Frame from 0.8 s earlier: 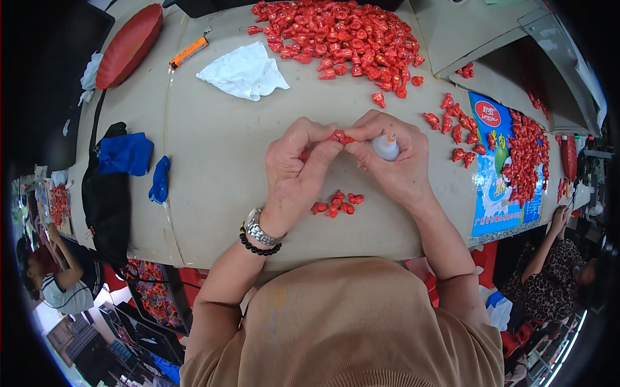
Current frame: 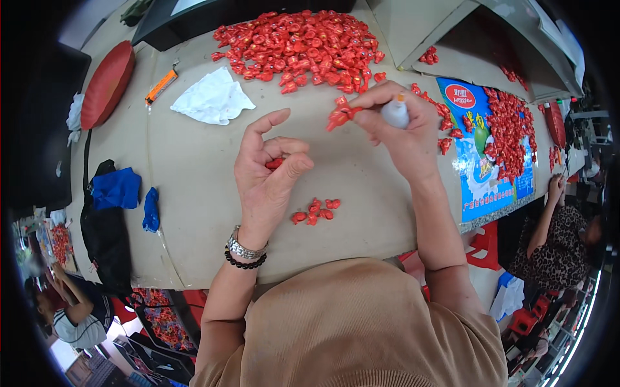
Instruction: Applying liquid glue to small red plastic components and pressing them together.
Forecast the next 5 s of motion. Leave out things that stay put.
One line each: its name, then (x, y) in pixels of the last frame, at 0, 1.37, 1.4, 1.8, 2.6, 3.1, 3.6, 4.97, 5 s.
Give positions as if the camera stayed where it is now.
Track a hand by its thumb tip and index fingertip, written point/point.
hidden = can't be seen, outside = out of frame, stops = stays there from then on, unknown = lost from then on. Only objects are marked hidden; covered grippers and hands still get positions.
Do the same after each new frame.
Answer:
small white glue bottle with orange nozzle: (395, 113) (361, 146) (360, 148) (347, 164) (424, 97) (372, 115) (361, 103) (384, 104) (384, 104)
joined red plastic component: (341, 114) (314, 148) (315, 149) (304, 168) hidden hidden hidden hidden hidden
handful of red plastic components: (275, 164) hidden hidden hidden (273, 183) (271, 184) (273, 186) stops
left hand: (312, 153)/(285, 116) (299, 146)/(316, 150) (301, 147)/(316, 153) (294, 142)/(302, 175) (280, 142)/(287, 134) (276, 136)/(286, 133) (262, 134)/(287, 134) (260, 132)/(288, 139) (259, 131)/(287, 140)
right hand: (357, 117)/(358, 106) (334, 142)/(325, 135) (334, 145)/(325, 139) (322, 161)/(313, 155) (421, 105)/(429, 101) (353, 128)/(351, 101) (351, 114)/(351, 86) (394, 96)/(388, 87) (394, 96)/(388, 87)

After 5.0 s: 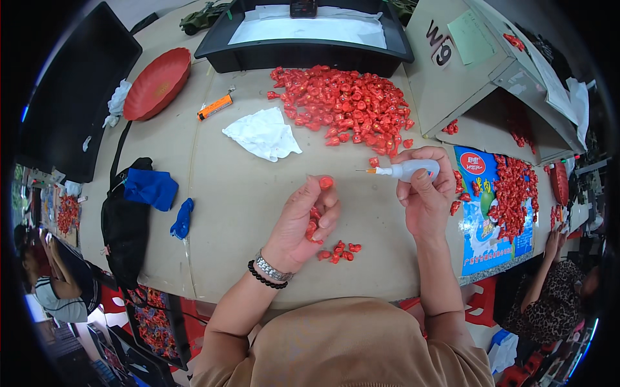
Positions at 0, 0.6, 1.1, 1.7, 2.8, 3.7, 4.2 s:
small white glue bottle with orange nozzle: (413, 170) (414, 172) (415, 178) (396, 193) (390, 195) stops
left hand: (307, 175)/(329, 187) (317, 183)/(330, 188) (312, 180)/(333, 189) (311, 176)/(339, 188) (314, 177)/(343, 193) (318, 179)/(342, 190) (319, 182)/(342, 191)
right hand: (422, 165)/(417, 156) (422, 169)/(422, 158) (422, 177)/(424, 163) (389, 196)/(402, 180) (376, 198)/(390, 183) stops

